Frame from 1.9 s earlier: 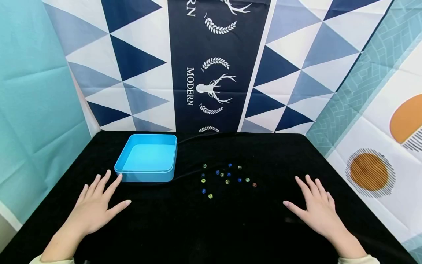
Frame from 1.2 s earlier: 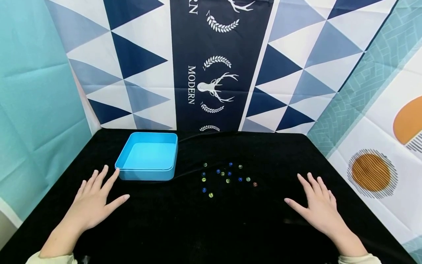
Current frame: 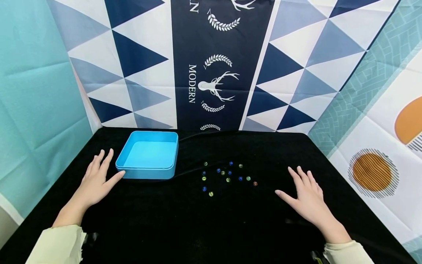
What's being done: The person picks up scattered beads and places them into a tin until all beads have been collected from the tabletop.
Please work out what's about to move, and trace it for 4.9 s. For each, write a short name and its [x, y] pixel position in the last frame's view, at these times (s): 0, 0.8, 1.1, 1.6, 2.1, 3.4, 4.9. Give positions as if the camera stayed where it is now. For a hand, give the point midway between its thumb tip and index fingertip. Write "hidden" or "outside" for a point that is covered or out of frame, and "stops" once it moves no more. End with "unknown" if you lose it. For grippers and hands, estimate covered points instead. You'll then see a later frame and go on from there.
reddish-brown glass bead: [255, 183] [255, 183] [255, 183] [255, 183] [255, 183] [255, 183] [256, 174]
left hand: [123, 160] [120, 151] [122, 150] [125, 150] [128, 155] stops
right hand: [290, 178] [284, 176] [281, 175] unknown

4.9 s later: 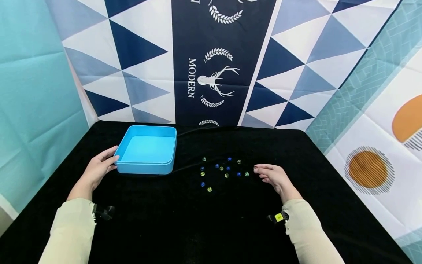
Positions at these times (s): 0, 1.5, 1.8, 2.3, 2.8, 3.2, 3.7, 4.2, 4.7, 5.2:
reddish-brown glass bead: [255, 170] [231, 160] [227, 159] [213, 159] [202, 157] [193, 158] [182, 158] [174, 156] [168, 151] [164, 147]
right hand: [261, 168] [238, 159] [233, 158] [220, 157] [207, 157] [198, 157] [186, 158] [176, 155] [167, 150] [163, 147]

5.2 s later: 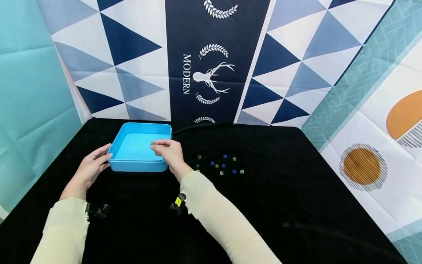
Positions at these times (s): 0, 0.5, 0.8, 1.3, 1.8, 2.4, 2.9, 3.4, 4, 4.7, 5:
reddish-brown glass bead: [152, 144] [127, 140] stops
right hand: [157, 144] [159, 146] [163, 149] [171, 154] [183, 160] [196, 163] [209, 167] [220, 169] [236, 168] [245, 164] [249, 164]

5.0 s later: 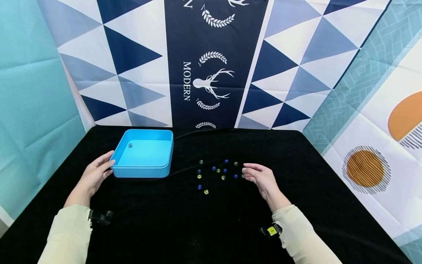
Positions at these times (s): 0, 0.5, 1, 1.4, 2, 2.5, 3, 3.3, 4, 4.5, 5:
green glass bead: [243, 176] [243, 176] [243, 176] [243, 176] [237, 171] [233, 167] [226, 163] [221, 161] [207, 161] [195, 159] [183, 158]
right hand: [249, 167] [252, 170] [251, 175] [250, 176] [244, 171] [240, 166] [233, 163] [227, 162] [213, 161] [202, 159] [189, 158]

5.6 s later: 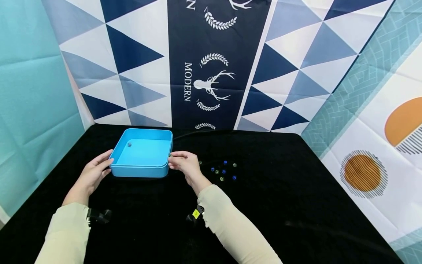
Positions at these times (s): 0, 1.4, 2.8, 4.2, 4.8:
green glass bead: [171, 155] [160, 156] [120, 161] hidden hidden
right hand: [176, 157] [166, 157] [194, 169] [223, 167] [232, 164]

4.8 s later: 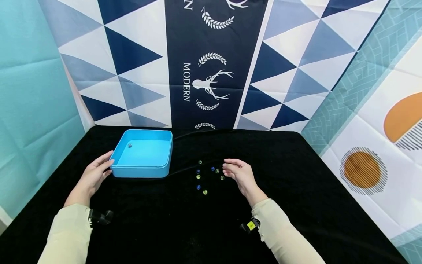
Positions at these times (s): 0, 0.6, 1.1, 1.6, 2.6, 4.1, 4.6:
blue glass bead: [234, 176] [234, 176] [234, 176] [234, 177] [228, 167] [193, 159] [182, 160]
right hand: [231, 163] [239, 167] [243, 175] [242, 177] [236, 166] [200, 158] [188, 159]

